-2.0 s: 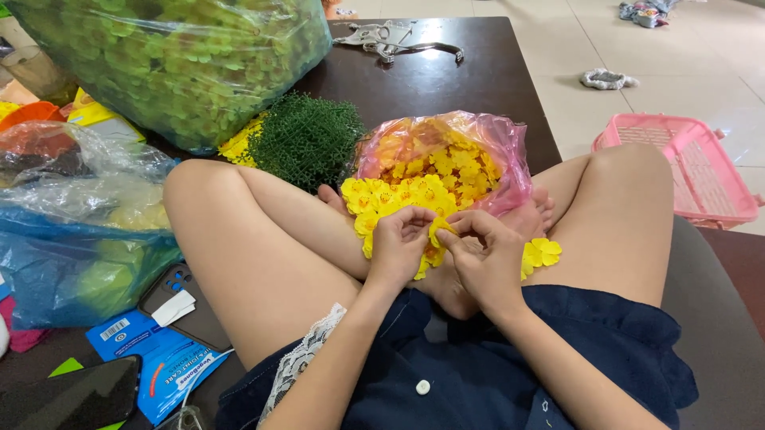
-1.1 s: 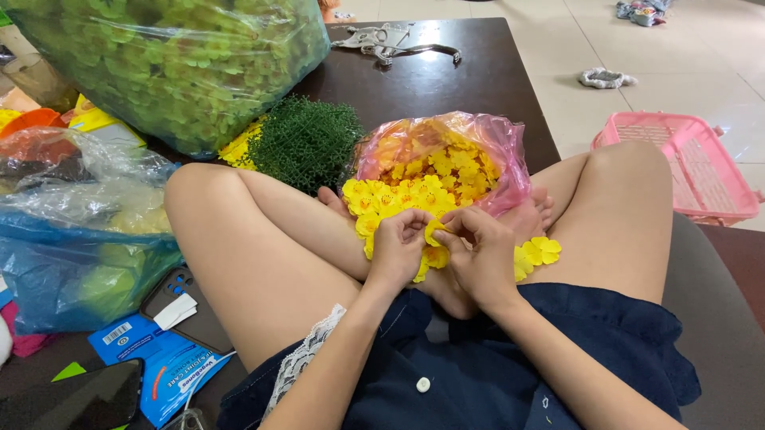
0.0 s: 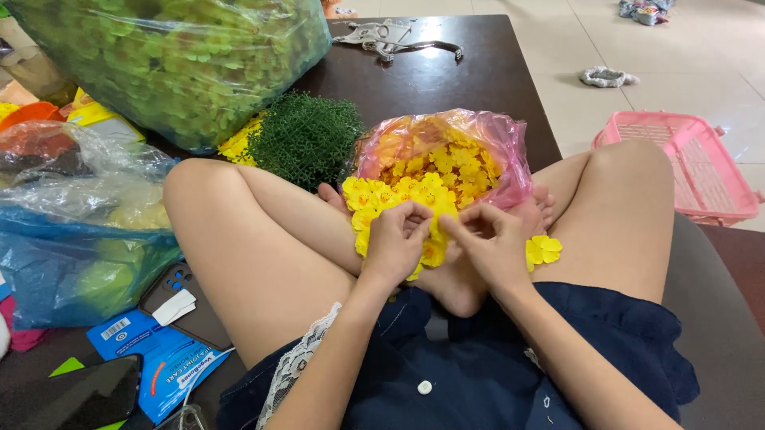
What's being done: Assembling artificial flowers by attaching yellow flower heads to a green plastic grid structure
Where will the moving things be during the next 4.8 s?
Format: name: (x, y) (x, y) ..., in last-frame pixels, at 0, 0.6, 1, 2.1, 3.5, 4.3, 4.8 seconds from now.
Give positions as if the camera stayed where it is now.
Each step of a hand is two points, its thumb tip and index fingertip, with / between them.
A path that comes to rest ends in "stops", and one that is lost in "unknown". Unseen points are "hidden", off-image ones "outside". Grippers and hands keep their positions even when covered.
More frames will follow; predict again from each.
yellow flower-covered grid mat: (398, 209) (390, 226) (390, 188) (402, 136) (352, 64) stops
green plastic grid: hidden hidden hidden hidden hidden (298, 136) (367, 216)
left hand: (427, 224)/(432, 221) (388, 221)/(356, 215) (373, 179)/(365, 175) (383, 141)/(371, 115) (321, 163)/(310, 157) (305, 132)/(298, 138) (373, 181)/(364, 184)
right hand: (438, 221)/(455, 224) (414, 247)/(437, 224) (453, 200)/(450, 192) (460, 207)/(459, 195) (461, 225)/(451, 221) (454, 222)/(446, 221) (385, 193)/(370, 213)

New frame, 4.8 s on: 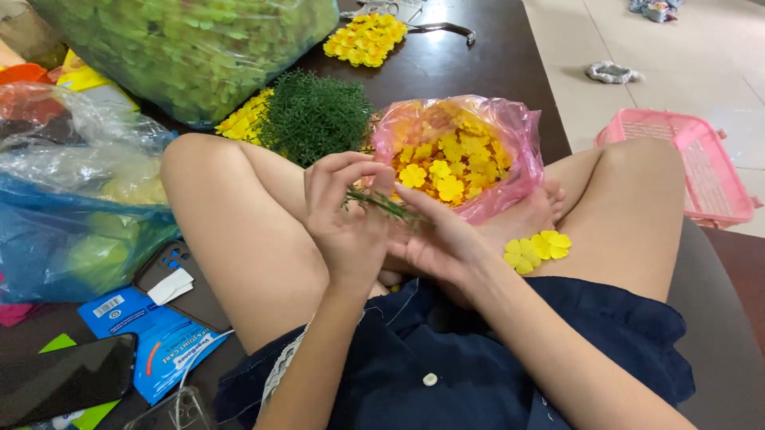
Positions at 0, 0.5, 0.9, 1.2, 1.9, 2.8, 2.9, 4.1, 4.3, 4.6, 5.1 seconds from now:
green plastic grid: (382, 203) (373, 219) (456, 211) (444, 246) (441, 260) (440, 262) (440, 262) (445, 286) stops
left hand: (394, 165)/(386, 168) (370, 192)/(305, 165) (364, 191)/(378, 184) (421, 213)/(426, 219) (416, 233)/(404, 209) (405, 224)/(406, 227) (406, 225)/(405, 227) (367, 204)/(381, 217) (410, 184)/(414, 180) (414, 192)/(406, 181) (395, 205)/(386, 202)
right hand: (400, 179)/(381, 200) (424, 212)/(401, 179) (490, 216)/(471, 180) (471, 233)/(453, 222) (468, 232)/(467, 204) (476, 219)/(474, 202) (474, 220)/(473, 201) (480, 224)/(491, 206) (509, 198)/(508, 185) (493, 181)/(490, 173) (456, 199)/(466, 192)

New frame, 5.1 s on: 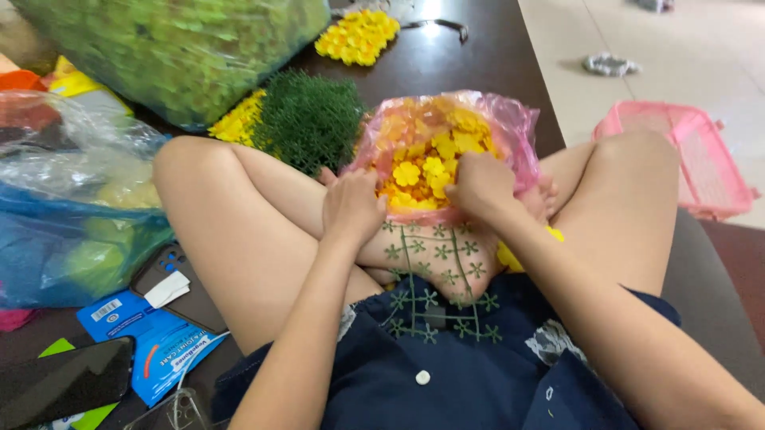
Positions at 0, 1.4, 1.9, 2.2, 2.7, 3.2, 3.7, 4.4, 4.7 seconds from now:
pink plastic bag of flower heads: (441, 155) (434, 152) (433, 154) (431, 154) (431, 155) (444, 149) (456, 145) stops
left hand: (388, 197)/(379, 193) (397, 201)/(375, 190) (388, 201)/(377, 196) (390, 202)/(375, 195) (388, 204)/(367, 180) (394, 197)/(349, 152) (415, 169)/(421, 149) (437, 153)/(433, 151) (449, 153)/(445, 146)
right hand: (452, 190)/(461, 183) (449, 181)/(450, 179) (433, 206)/(431, 189) (444, 198)/(436, 179) (438, 201)/(439, 187) (445, 200)/(447, 192) (447, 200)/(449, 192) (454, 191)/(453, 187) (463, 183)/(459, 184)

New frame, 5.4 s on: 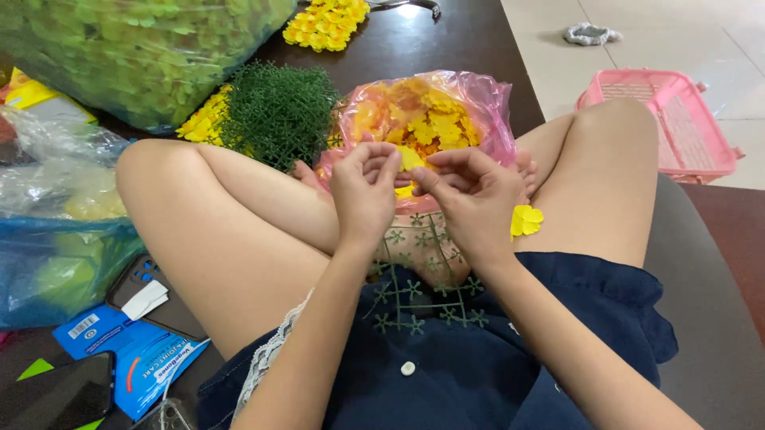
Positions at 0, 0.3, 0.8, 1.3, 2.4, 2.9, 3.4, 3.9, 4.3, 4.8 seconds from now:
pink plastic bag of flower heads: (422, 134) (422, 134) (422, 134) (422, 134) (417, 141) stops
yellow flower head: (410, 160) (410, 161) (407, 164) (422, 175) hidden (445, 151) (433, 132) (429, 145) (425, 146) (425, 154)
yellow flower head: hidden hidden hidden hidden hidden hidden (367, 148) (388, 164) (389, 160) (382, 167)
left hand: (396, 155)/(393, 151) (399, 160)/(400, 150) (402, 166)/(415, 165) (402, 180)/(404, 167) (377, 155)/(380, 153) (387, 147)/(379, 145) (367, 138)/(357, 135) (411, 154)/(403, 150) (408, 162)/(392, 169) (389, 169)/(393, 170)
right hand: (414, 170)/(431, 159) (406, 175)/(421, 161) (408, 174)/(423, 166) (410, 176)/(412, 162) (469, 153)/(458, 162) (422, 153)/(438, 145) (427, 147)/(427, 125) (418, 140)/(422, 138) (411, 138)/(413, 143) (396, 162)/(415, 152)

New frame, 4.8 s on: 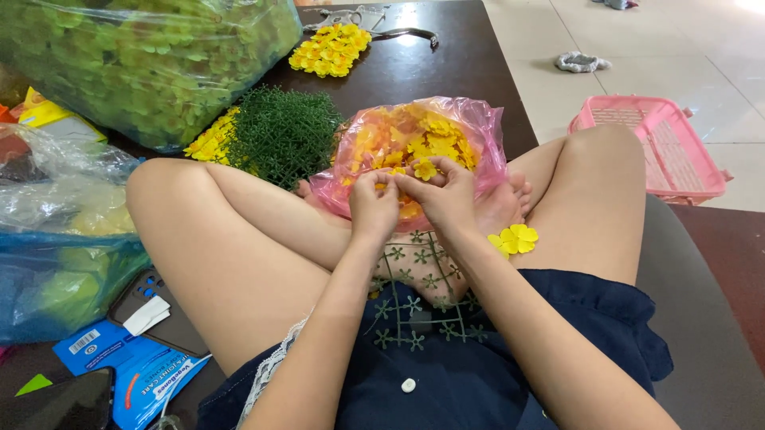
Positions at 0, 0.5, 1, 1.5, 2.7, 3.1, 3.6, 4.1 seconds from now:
yellow flower head: (426, 168) (448, 168) (444, 163) (421, 181) (418, 172) (413, 172) (417, 165) (429, 181)
yellow flower head: (385, 180) (403, 177) (396, 168) (395, 167) (400, 160) (404, 163) (411, 160) (421, 180)
left hand: (391, 182)/(395, 183) (382, 169)/(384, 176) (381, 165)/(381, 174) (383, 166)/(375, 168) (391, 163)/(389, 159) (400, 161)/(398, 150) (403, 163)/(408, 153) (405, 181)/(426, 168)
right hand: (399, 176)/(416, 166) (425, 177)/(443, 160) (424, 170)/(436, 154) (402, 187)/(403, 145) (409, 183)/(424, 163) (405, 188)/(420, 170) (409, 180)/(422, 168) (415, 193)/(437, 176)

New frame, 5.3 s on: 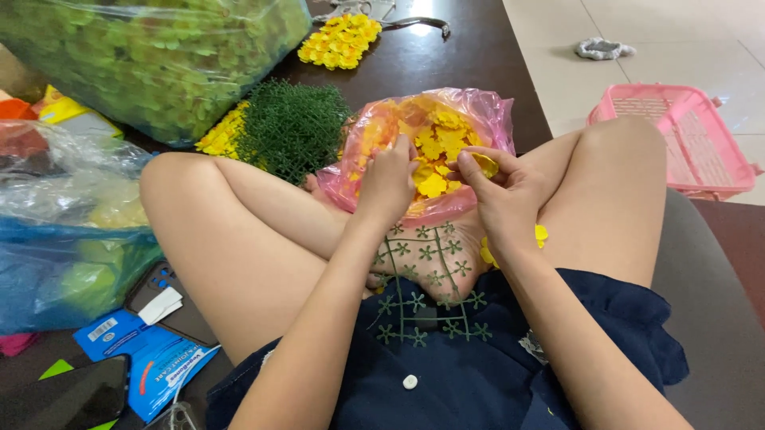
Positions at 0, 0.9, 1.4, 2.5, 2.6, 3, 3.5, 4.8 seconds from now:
yellow flower head: (482, 165) (447, 165) (484, 161) (476, 166) (476, 166) (472, 167) stops
yellow flower head: hidden (418, 188) hidden (407, 196) (402, 199) (401, 195) (398, 191) (362, 186)
left hand: (418, 163)/(412, 160) (404, 135)/(434, 146) (386, 142)/(398, 198) (398, 165)/(410, 174) (392, 163)/(405, 182) (382, 149)/(389, 199) (379, 165)/(406, 166) (345, 155)/(361, 175)
right hand: (461, 156)/(469, 145) (432, 170)/(451, 146) (456, 159)/(469, 139) (456, 164)/(464, 145) (459, 164)/(463, 147) (454, 166)/(460, 147) stops

